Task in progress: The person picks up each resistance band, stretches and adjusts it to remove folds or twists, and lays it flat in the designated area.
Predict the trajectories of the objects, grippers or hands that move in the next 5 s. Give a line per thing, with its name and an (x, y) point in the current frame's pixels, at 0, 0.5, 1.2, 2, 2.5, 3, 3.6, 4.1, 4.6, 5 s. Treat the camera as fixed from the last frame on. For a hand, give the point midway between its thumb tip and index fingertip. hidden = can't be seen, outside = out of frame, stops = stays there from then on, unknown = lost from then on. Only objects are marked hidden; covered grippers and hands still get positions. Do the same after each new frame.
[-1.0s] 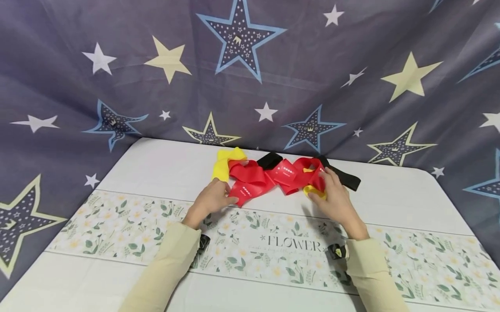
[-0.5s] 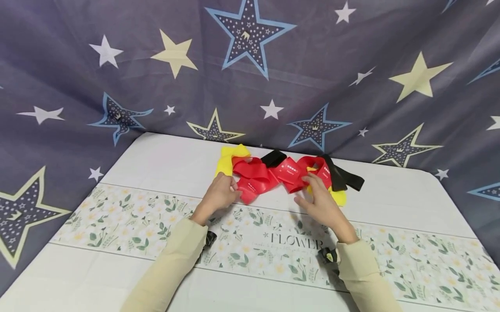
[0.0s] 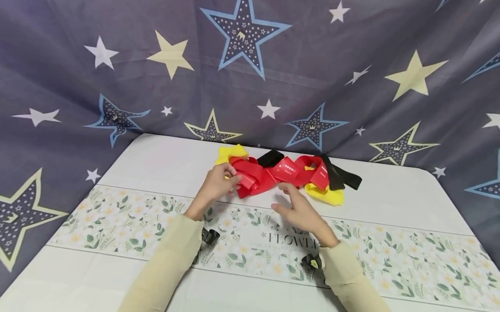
red resistance band: (245, 175) (250, 173) (252, 172) (252, 173) (258, 169) (266, 178) (258, 182) (261, 192) (256, 208) (249, 218)
left hand: (234, 178) (238, 163) (243, 161) (242, 164) (248, 161) (254, 179) (247, 211) (242, 234) (219, 251) (209, 267)
right hand: (270, 195) (242, 197) (243, 179) (247, 184) (248, 176) (267, 165) (266, 166) (267, 167) (270, 178) (268, 183)

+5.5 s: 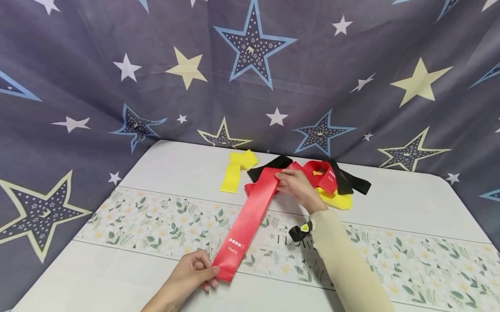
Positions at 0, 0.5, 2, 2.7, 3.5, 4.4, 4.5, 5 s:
red resistance band: (249, 220) (244, 219) (212, 233) (220, 224) stops
yellow resistance band: (237, 164) (237, 164) (237, 164) (240, 152) (244, 152) (241, 155) (241, 157) (246, 166)
left hand: (213, 268) (203, 263) (183, 279) (194, 269) (193, 264) (196, 239) (202, 230) (228, 182)
right hand: (271, 173) (261, 169) (219, 182) (230, 173) (235, 177) (248, 153) (248, 153) (249, 167)

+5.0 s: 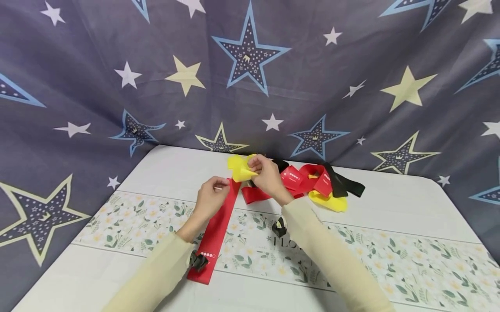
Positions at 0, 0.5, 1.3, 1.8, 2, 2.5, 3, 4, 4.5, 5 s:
yellow resistance band: (241, 167) (242, 170) (240, 171) (245, 172) (246, 171) (250, 163) (248, 145) (248, 166) (249, 183) (246, 196)
left hand: (225, 185) (232, 181) (238, 180) (240, 159) (243, 149) (245, 135) (239, 116) (219, 176) (230, 204) (228, 225)
right hand: (246, 171) (240, 186) (246, 178) (252, 175) (242, 185) (230, 181) (238, 171) (259, 161) (260, 165) (254, 164)

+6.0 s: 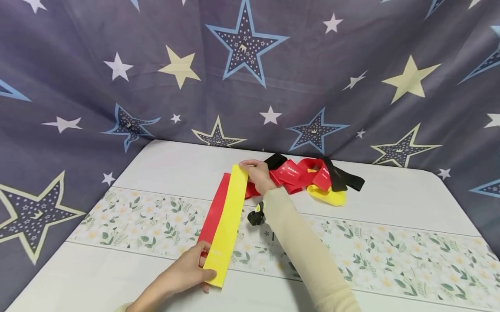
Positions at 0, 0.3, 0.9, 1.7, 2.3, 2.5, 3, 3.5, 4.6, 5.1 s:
left hand: (212, 262) (207, 265) (214, 270) (209, 280) (208, 276) (208, 277) (210, 276) (210, 276) (221, 236) (241, 209)
right hand: (235, 163) (228, 163) (242, 167) (240, 171) (242, 176) (241, 179) (249, 184) (256, 188) (251, 171) (253, 171)

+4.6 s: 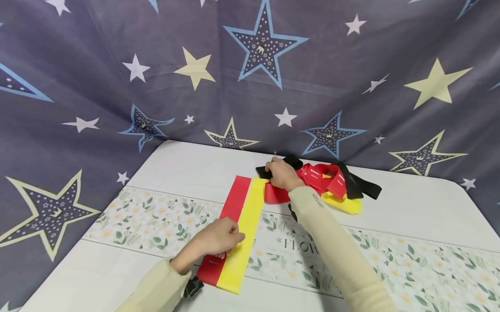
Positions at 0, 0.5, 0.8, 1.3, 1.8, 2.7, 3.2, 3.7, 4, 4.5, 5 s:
black resistance band: (287, 162) (288, 161) (292, 157) (286, 161) (285, 165) (291, 172) stops
red resistance band: (308, 175) (308, 175) (308, 175) (308, 175) (308, 175) (296, 184) (289, 184) (281, 196) (281, 188) (289, 181) (288, 190)
left hand: (234, 240) (254, 213) (256, 208) (258, 184) (261, 188) (261, 188) (271, 185) (266, 179) (270, 174) (279, 161) (283, 143)
right hand: (263, 174) (265, 174) (270, 170) (269, 175) (266, 188) (295, 187) (272, 191) (277, 182) (267, 180) (275, 171) (275, 186)

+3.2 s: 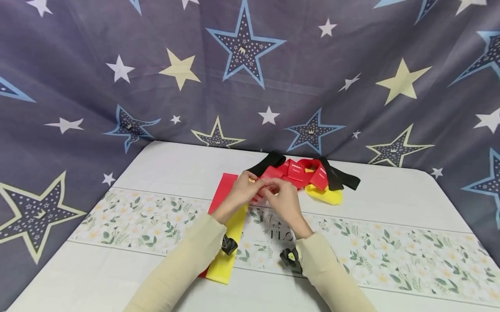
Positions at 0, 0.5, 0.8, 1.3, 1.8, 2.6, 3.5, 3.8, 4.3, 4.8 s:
red resistance band: (271, 177) (264, 187) (262, 178) (267, 170) (267, 178) (258, 191) (259, 210) (264, 213) (264, 224) (261, 229)
left hand: (257, 180) (251, 174) (254, 169) (261, 155) (263, 137) (234, 135) (198, 180) (203, 211) (204, 246) (213, 266)
right hand: (257, 186) (261, 176) (251, 174) (258, 165) (259, 180) (262, 222) (300, 229) (309, 203) (299, 187) (280, 180)

